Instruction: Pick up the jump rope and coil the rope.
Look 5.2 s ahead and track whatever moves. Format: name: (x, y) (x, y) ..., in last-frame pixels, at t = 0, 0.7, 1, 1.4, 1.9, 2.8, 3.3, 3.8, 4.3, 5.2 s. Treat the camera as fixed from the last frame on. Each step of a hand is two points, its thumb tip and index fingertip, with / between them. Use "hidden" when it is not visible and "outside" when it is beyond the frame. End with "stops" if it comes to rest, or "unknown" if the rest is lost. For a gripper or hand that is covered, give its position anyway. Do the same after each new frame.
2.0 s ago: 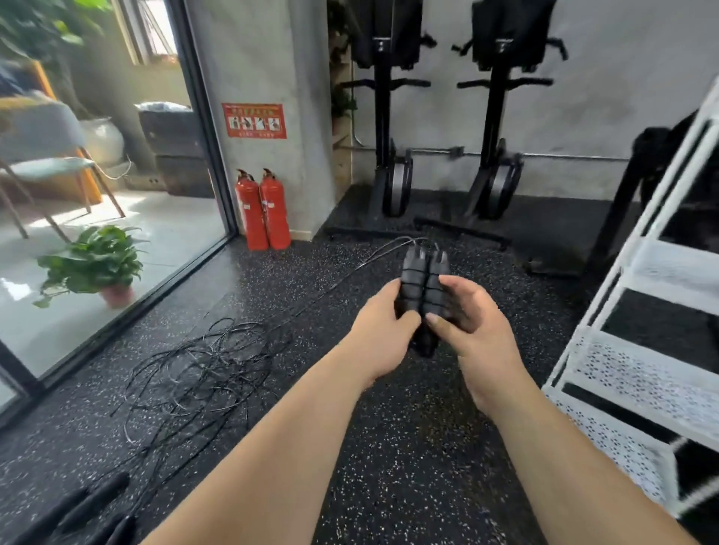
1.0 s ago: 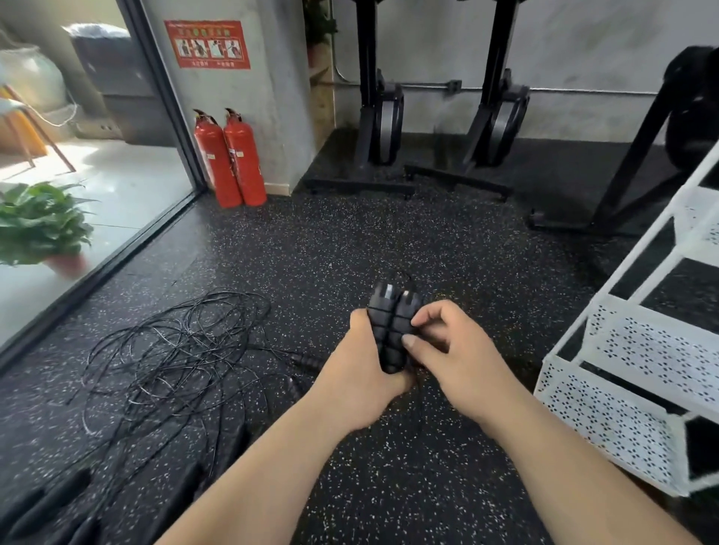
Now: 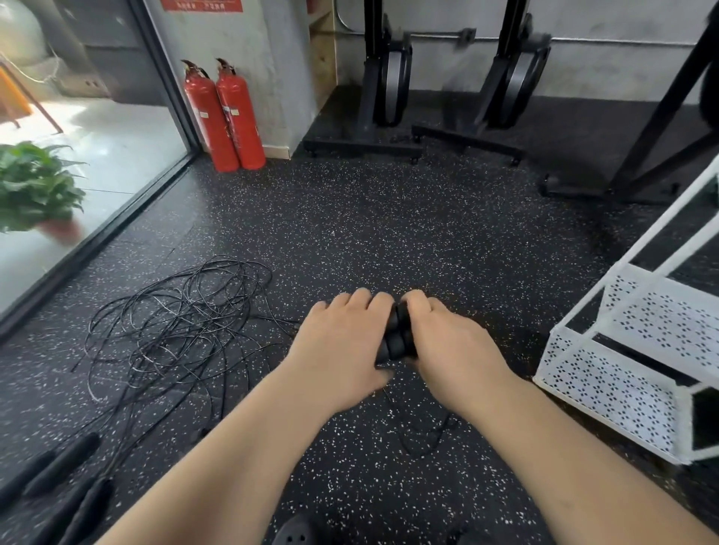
black jump rope with foam handles: (395, 334) (343, 283) (343, 296) (343, 279) (321, 274) (375, 301) (331, 273) (314, 263) (363, 287) (375, 300)
left hand: (391, 367)/(389, 305) (352, 309)/(344, 296) (383, 292)/(374, 284) (376, 269)/(386, 256) (355, 266)/(365, 249) (408, 294)/(421, 275) (363, 262)/(377, 245) (347, 248)/(361, 235) (396, 277)/(409, 262) (406, 295)/(413, 276)
right hand: (416, 348)/(409, 312) (457, 286)/(451, 306) (438, 288)/(436, 312) (415, 300)/(416, 321) (428, 279)/(426, 304) (423, 288)/(424, 308) (436, 274)/(430, 298) (442, 276)/(437, 303) (434, 284)/(431, 308) (429, 293)/(430, 309)

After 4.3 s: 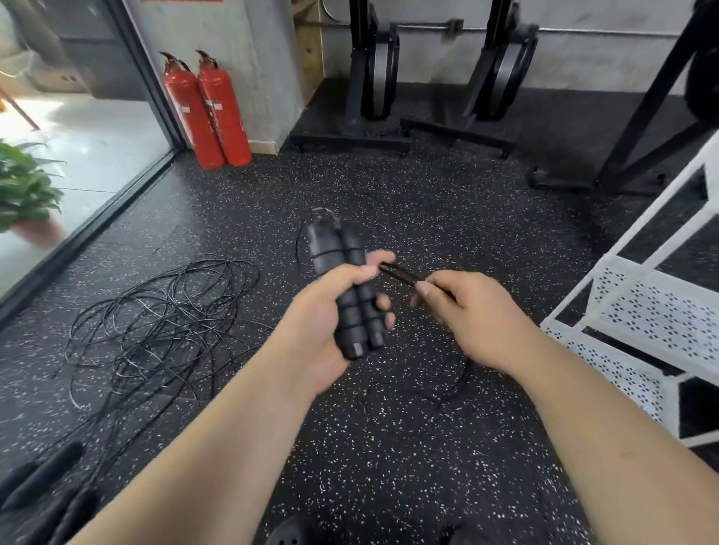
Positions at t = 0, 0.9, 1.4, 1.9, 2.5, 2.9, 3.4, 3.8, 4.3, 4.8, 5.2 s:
black jump rope with foam handles: (346, 288) (359, 301) (336, 291) (324, 285) (318, 283) (344, 292) (348, 295) (353, 287) (363, 289) (374, 296) (373, 313)
left hand: (380, 278)/(394, 261) (390, 296)/(398, 275) (370, 284)/(375, 266) (354, 277)/(359, 258) (348, 273)/(353, 255) (375, 285)/(383, 267) (378, 288)/(384, 271) (350, 310)/(343, 291) (362, 302)/(358, 260) (384, 322)/(373, 306) (419, 295)/(399, 310)
right hand: (420, 283)/(418, 308) (415, 292)/(416, 309) (420, 289)/(416, 311) (420, 290)/(415, 313) (423, 293)/(418, 313) (415, 303)/(414, 313) (410, 305)/(410, 316) (466, 272)/(466, 298) (456, 261)/(432, 238) (424, 269)/(410, 278) (426, 258)/(413, 270)

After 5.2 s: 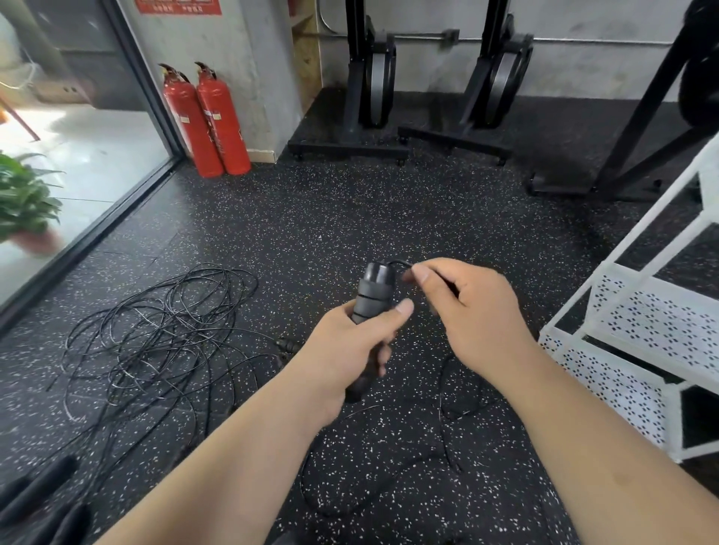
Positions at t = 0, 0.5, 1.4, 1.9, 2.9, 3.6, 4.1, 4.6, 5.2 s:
black jump rope with foam handles: (367, 326) (339, 310) (327, 313) (396, 297) (410, 343) (326, 303) (349, 335) (417, 395) (371, 300)
left hand: (414, 308)/(393, 323) (362, 264)/(366, 282) (340, 284)/(358, 281) (399, 305)/(368, 291) (406, 355)/(386, 322) (339, 330)/(317, 318) (333, 354)/(323, 324) (409, 402)/(408, 367) (387, 329)/(381, 290)
right hand: (421, 270)/(408, 282) (374, 308)/(362, 289) (344, 338)/(350, 291) (417, 289)/(417, 301) (409, 285)/(398, 338) (389, 326)/(376, 303) (377, 337)/(377, 334) (420, 360)/(433, 351) (397, 311)/(401, 352)

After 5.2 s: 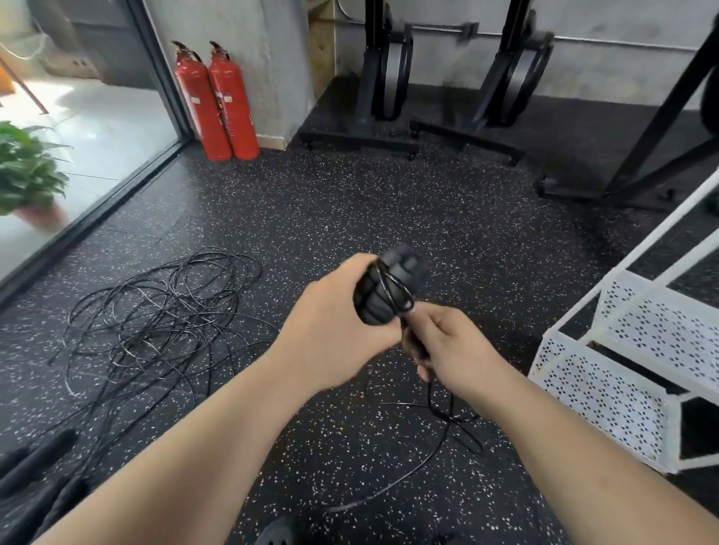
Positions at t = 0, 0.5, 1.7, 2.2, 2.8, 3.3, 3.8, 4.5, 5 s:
black jump rope with foam handles: (382, 292) (336, 298) (428, 335) (324, 248) (299, 259) (307, 264) (324, 272) (298, 268) (283, 268)
left hand: (398, 322)/(394, 282) (343, 326)/(326, 289) (454, 373)/(454, 296) (354, 260)/(334, 256) (314, 279)/(290, 273) (320, 291)/(301, 280) (344, 294)/(330, 288) (328, 277)/(317, 274) (310, 270)/(300, 267)
right hand: (407, 305)/(410, 347) (375, 345)/(385, 363) (444, 316)/(449, 349) (407, 356)/(387, 337) (444, 291)/(429, 319) (465, 280)/(465, 286) (414, 318)/(409, 279) (482, 266)/(454, 280) (569, 241)/(570, 261)

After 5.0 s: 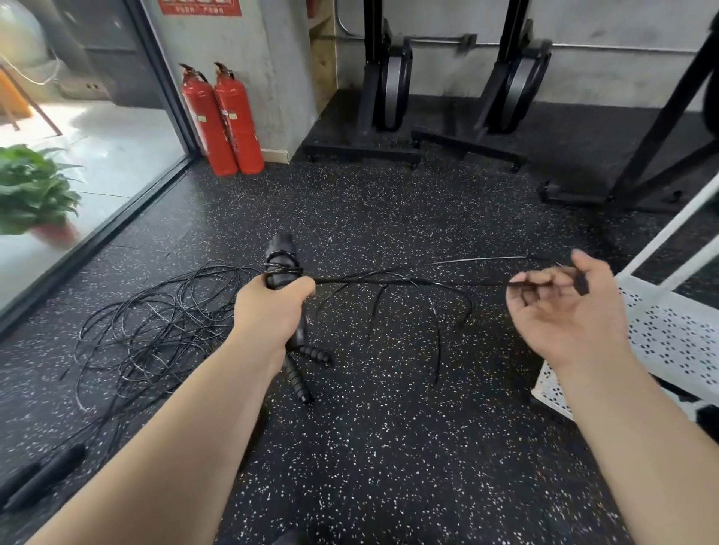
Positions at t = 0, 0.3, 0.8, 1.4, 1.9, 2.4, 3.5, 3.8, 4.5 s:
black jump rope with foam handles: (285, 283) (255, 283) (219, 275) (306, 282) (273, 253) (357, 291) (369, 335) (422, 380) (419, 302)
left hand: (312, 284)/(302, 281) (279, 279)/(265, 281) (246, 267)/(233, 271) (334, 290)/(323, 285) (310, 259)/(296, 252) (384, 307)/(372, 291) (350, 356)/(354, 319) (391, 390)/(407, 342) (439, 346)/(417, 309)
right hand: (567, 251)/(569, 270) (622, 265)/(616, 277) (627, 292)/(631, 291) (452, 324)/(452, 273) (393, 333)/(386, 339) (381, 319)/(371, 331) (390, 328)/(393, 328) (421, 336)/(428, 337) (422, 312)/(418, 328)

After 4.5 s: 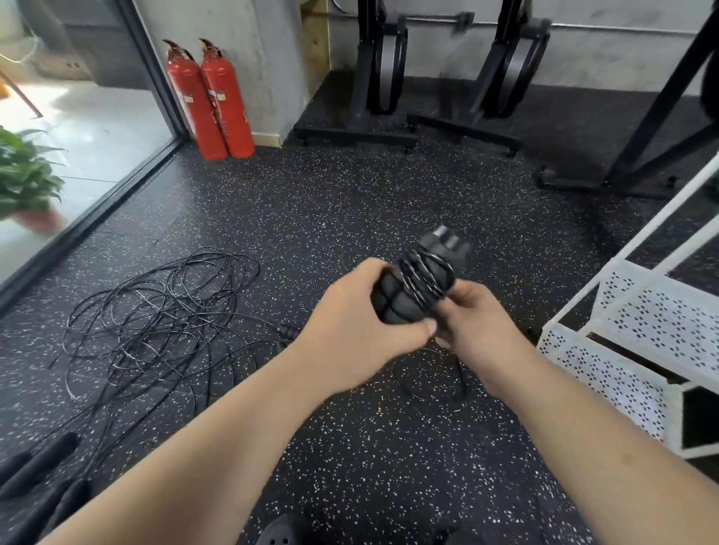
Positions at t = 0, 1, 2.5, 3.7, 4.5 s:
black jump rope with foam handles: (412, 285) (386, 333) (402, 281) (444, 270) (396, 323)
left hand: (432, 330)/(410, 293) (386, 366)/(384, 326) (402, 315)/(380, 270) (406, 308)/(406, 264) (393, 318)/(382, 302)
right hand: (415, 296)/(411, 312) (392, 327)/(407, 326) (409, 304)/(401, 334) (444, 291)/(442, 320) (433, 302)/(432, 307)

